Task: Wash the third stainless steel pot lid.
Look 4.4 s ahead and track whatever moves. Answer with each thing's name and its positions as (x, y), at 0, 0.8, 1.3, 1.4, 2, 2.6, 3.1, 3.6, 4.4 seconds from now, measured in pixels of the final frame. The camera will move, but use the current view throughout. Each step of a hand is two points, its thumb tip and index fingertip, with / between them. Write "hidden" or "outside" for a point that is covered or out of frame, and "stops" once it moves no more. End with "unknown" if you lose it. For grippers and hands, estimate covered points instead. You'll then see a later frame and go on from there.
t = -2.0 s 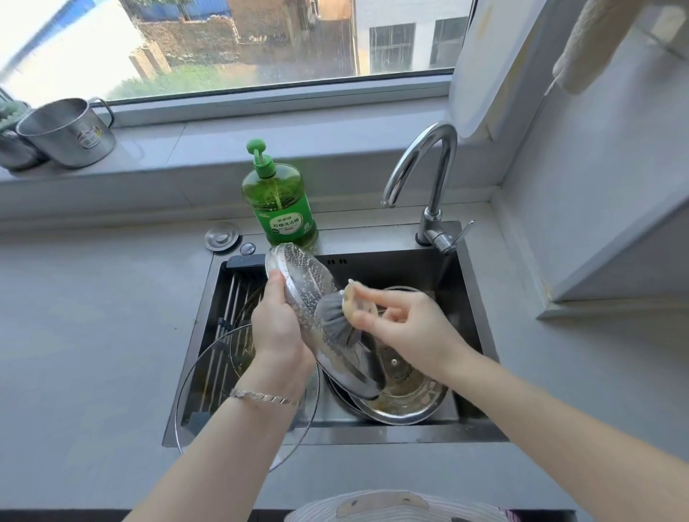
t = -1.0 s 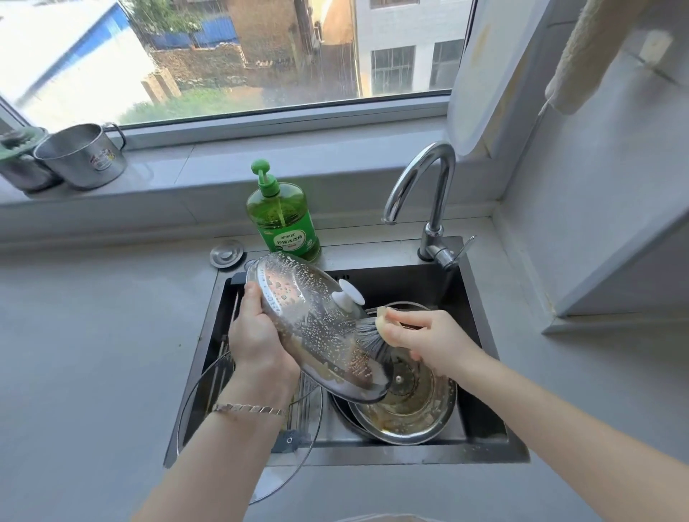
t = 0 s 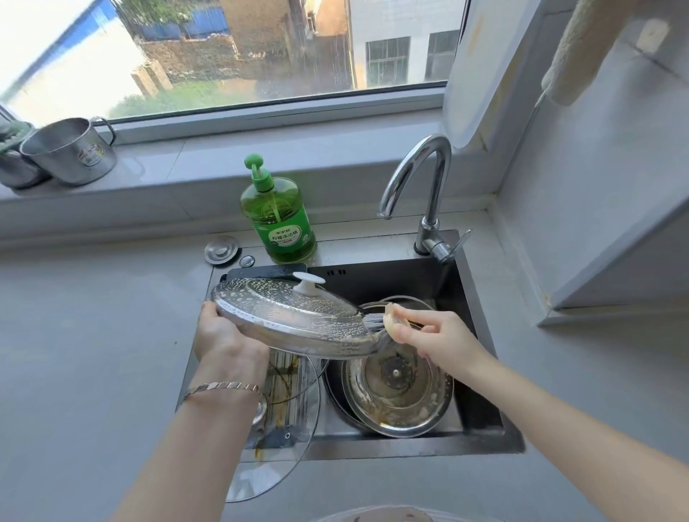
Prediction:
stainless steel pot lid with white knob: (299, 316) (331, 325) (355, 341) (349, 341) (369, 364) (360, 310) (339, 306) (335, 309) (328, 300)
dish brush with long beige handle: (391, 322) (398, 327) (406, 322) (393, 333) (411, 290) (419, 263) (389, 315) (425, 313) (359, 355)
left hand: (221, 291)/(245, 285) (253, 281)/(287, 278) (280, 283)/(307, 278) (276, 283)/(305, 279) (312, 279)/(331, 292) (348, 303)/(355, 300) (353, 328)/(344, 319) (337, 329)/(334, 315) (323, 306)/(316, 316)
right hand: (387, 322)/(383, 299) (398, 331)/(390, 307) (401, 319)/(395, 300) (390, 333)/(379, 309) (374, 326)/(384, 317) (392, 260)/(413, 261) (387, 316)/(385, 293) (410, 311)/(416, 297) (348, 378)/(346, 332)

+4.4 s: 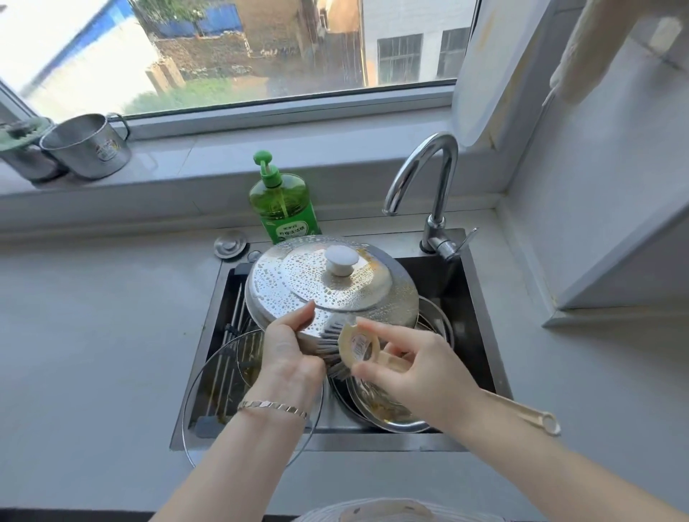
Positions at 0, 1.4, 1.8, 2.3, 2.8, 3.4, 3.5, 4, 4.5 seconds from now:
stainless steel pot lid with white knob: (332, 294) (368, 328) (357, 326) (356, 322) (367, 326) (350, 318) (358, 324) (362, 338) (392, 322)
dish brush with long beige handle: (361, 347) (433, 284) (425, 325) (453, 297) (458, 273) (419, 289) (401, 291) (403, 309) (467, 334)
left hand: (327, 300)/(320, 308) (335, 345)/(351, 336) (327, 346)/(341, 337) (319, 347)/(336, 325) (322, 352)/(342, 335) (349, 338)/(348, 320) (360, 346)/(350, 332) (364, 359)/(349, 340) (389, 349)/(389, 331)
right hand: (349, 369)/(348, 324) (425, 288)/(428, 262) (418, 335)/(410, 302) (448, 302)/(449, 275) (453, 261)/(454, 259) (413, 297)/(418, 264) (390, 295)/(394, 264) (393, 312)/(398, 279) (463, 316)/(460, 337)

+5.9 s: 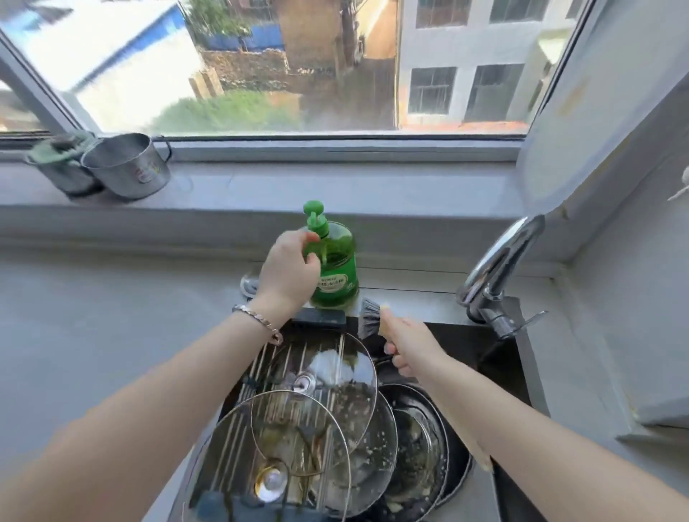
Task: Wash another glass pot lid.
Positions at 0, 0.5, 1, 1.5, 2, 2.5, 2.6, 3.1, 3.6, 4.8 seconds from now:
dish brush with long beige handle: (382, 323) (337, 270) (327, 268) (321, 275) (329, 384) (306, 435) (301, 440) (327, 452) (477, 409) (454, 471)
large glass pot lid with metal knob: (269, 476) (269, 476) (269, 476) (269, 476) (269, 476) (272, 485) (269, 486) (283, 471) (444, 475) (445, 458)
left hand: (309, 252)/(317, 237) (326, 200)/(326, 214) (332, 211)/(332, 218) (328, 209)/(332, 201) (263, 378)/(259, 355) (245, 412)/(229, 415) (243, 408)/(226, 425) (237, 394)/(231, 418) (357, 465)/(371, 470) outside/(371, 392)
right hand: (380, 304)/(379, 334) (342, 250)/(331, 271) (333, 248)/(321, 273) (326, 252)/(315, 278) (330, 361)/(345, 396) (314, 410)/(328, 450) (309, 414)/(324, 457) (328, 424)/(351, 474) (462, 410)/(465, 363) (471, 488)/(435, 453)

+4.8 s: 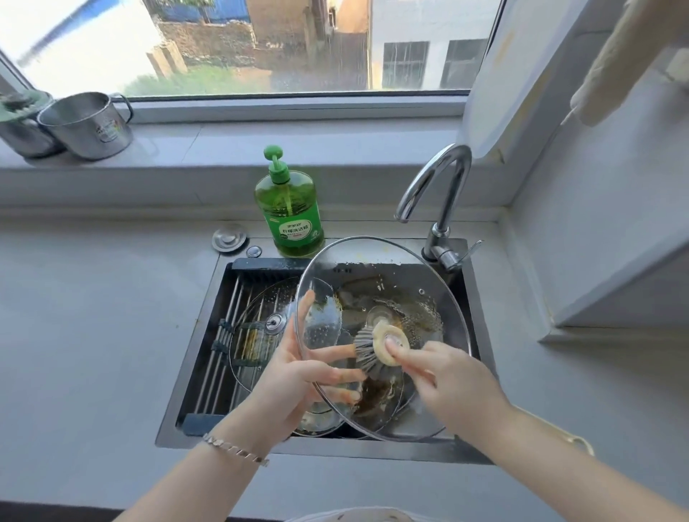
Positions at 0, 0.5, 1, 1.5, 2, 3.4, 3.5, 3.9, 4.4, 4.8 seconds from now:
dish brush with long beige handle: (390, 344) (395, 321) (424, 289) (395, 287) (390, 316) (457, 316) (443, 331) (447, 340) (425, 374) (414, 397)
large glass pot lid with metal knob: (382, 334) (393, 353) (402, 369) (413, 380) (400, 370) (392, 355) (392, 350) (382, 343) (374, 337) (371, 342)
left hand: (342, 386)/(322, 290) (352, 393)/(342, 296) (351, 405)/(351, 306) (350, 410)/(353, 310) (339, 403)/(344, 303) (334, 398)/(335, 298) (333, 395)/(333, 296) (326, 390)/(321, 292) (321, 382)/(311, 288) (318, 384)/(314, 296)
right hand: (403, 355)/(376, 333) (406, 334)/(383, 310) (430, 306)/(414, 281) (407, 309)/(388, 280) (412, 340)/(383, 319) (466, 339)/(446, 313) (455, 357)/(432, 331) (457, 354)/(431, 331) (445, 392)/(409, 377) (433, 400)/(399, 384)

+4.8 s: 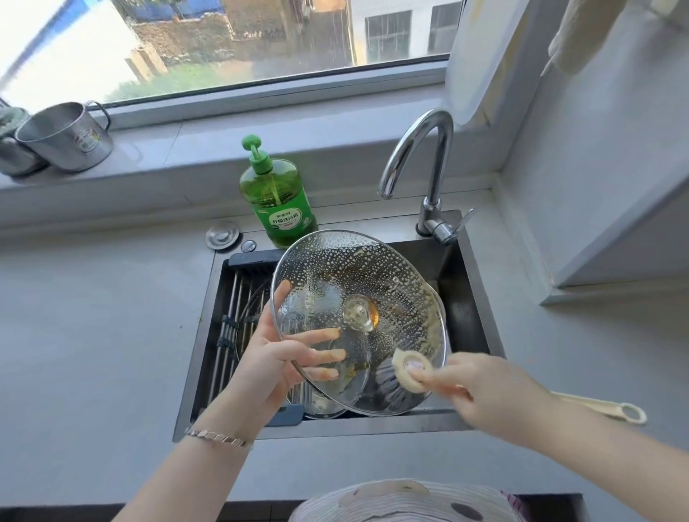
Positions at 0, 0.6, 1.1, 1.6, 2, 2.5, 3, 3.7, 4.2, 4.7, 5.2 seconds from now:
dish brush with long beige handle: (412, 370) (366, 369) (342, 338) (360, 357) (360, 364) (426, 323) (496, 309) (507, 277) (477, 229) (375, 283) (416, 238)
large glass pot lid with metal knob: (360, 320) (377, 324) (399, 339) (374, 316) (369, 315) (366, 319) (371, 325) (412, 306) (411, 269) (386, 319) (384, 328)
left hand: (316, 366)/(303, 282) (328, 374)/(315, 285) (343, 391)/(333, 294) (328, 381)/(310, 282) (319, 380)/(302, 279) (321, 387)/(303, 281) (311, 393)/(298, 290) (432, 403)/(405, 312) (407, 287)/(415, 278) (345, 271)/(372, 283) (346, 278)/(367, 290)
right hand: (431, 371)/(396, 359) (390, 387)/(352, 374) (365, 357)/(326, 340) (390, 374)/(349, 359) (395, 385)/(355, 374) (444, 328)/(409, 311) (467, 280)/(467, 303) (471, 297)/(468, 286) (429, 227)/(432, 240) (391, 308)/(370, 275) (422, 252)/(413, 215)

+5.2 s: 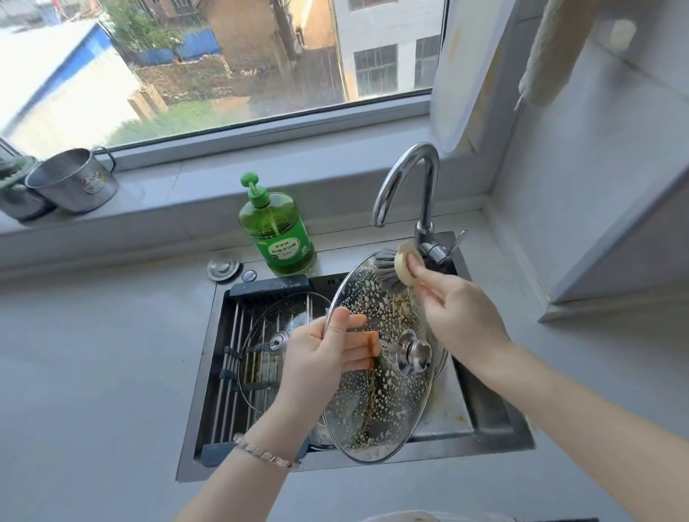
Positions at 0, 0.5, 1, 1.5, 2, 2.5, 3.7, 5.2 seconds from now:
dish brush with long beige handle: (408, 265) (404, 319) (398, 320) (404, 320) (395, 308) (376, 304) (399, 333) (328, 372)
large glass pot lid with metal knob: (382, 355) (353, 338) (357, 348) (355, 354) (349, 335) (333, 322) (330, 336) (356, 339)
left hand: (343, 307)/(364, 318) (314, 288)/(339, 296) (304, 300)/(330, 308) (292, 311)/(319, 317) (332, 307)/(360, 321) (324, 301)/(352, 321) (288, 306)/(307, 306) (286, 295)/(313, 309)
right hand: (415, 279)/(404, 244) (420, 330)/(395, 305) (410, 356)/(391, 317) (409, 339)/(396, 305) (417, 364)/(389, 324) (392, 312)/(365, 275) (408, 338)/(391, 320) (368, 398)/(318, 380)

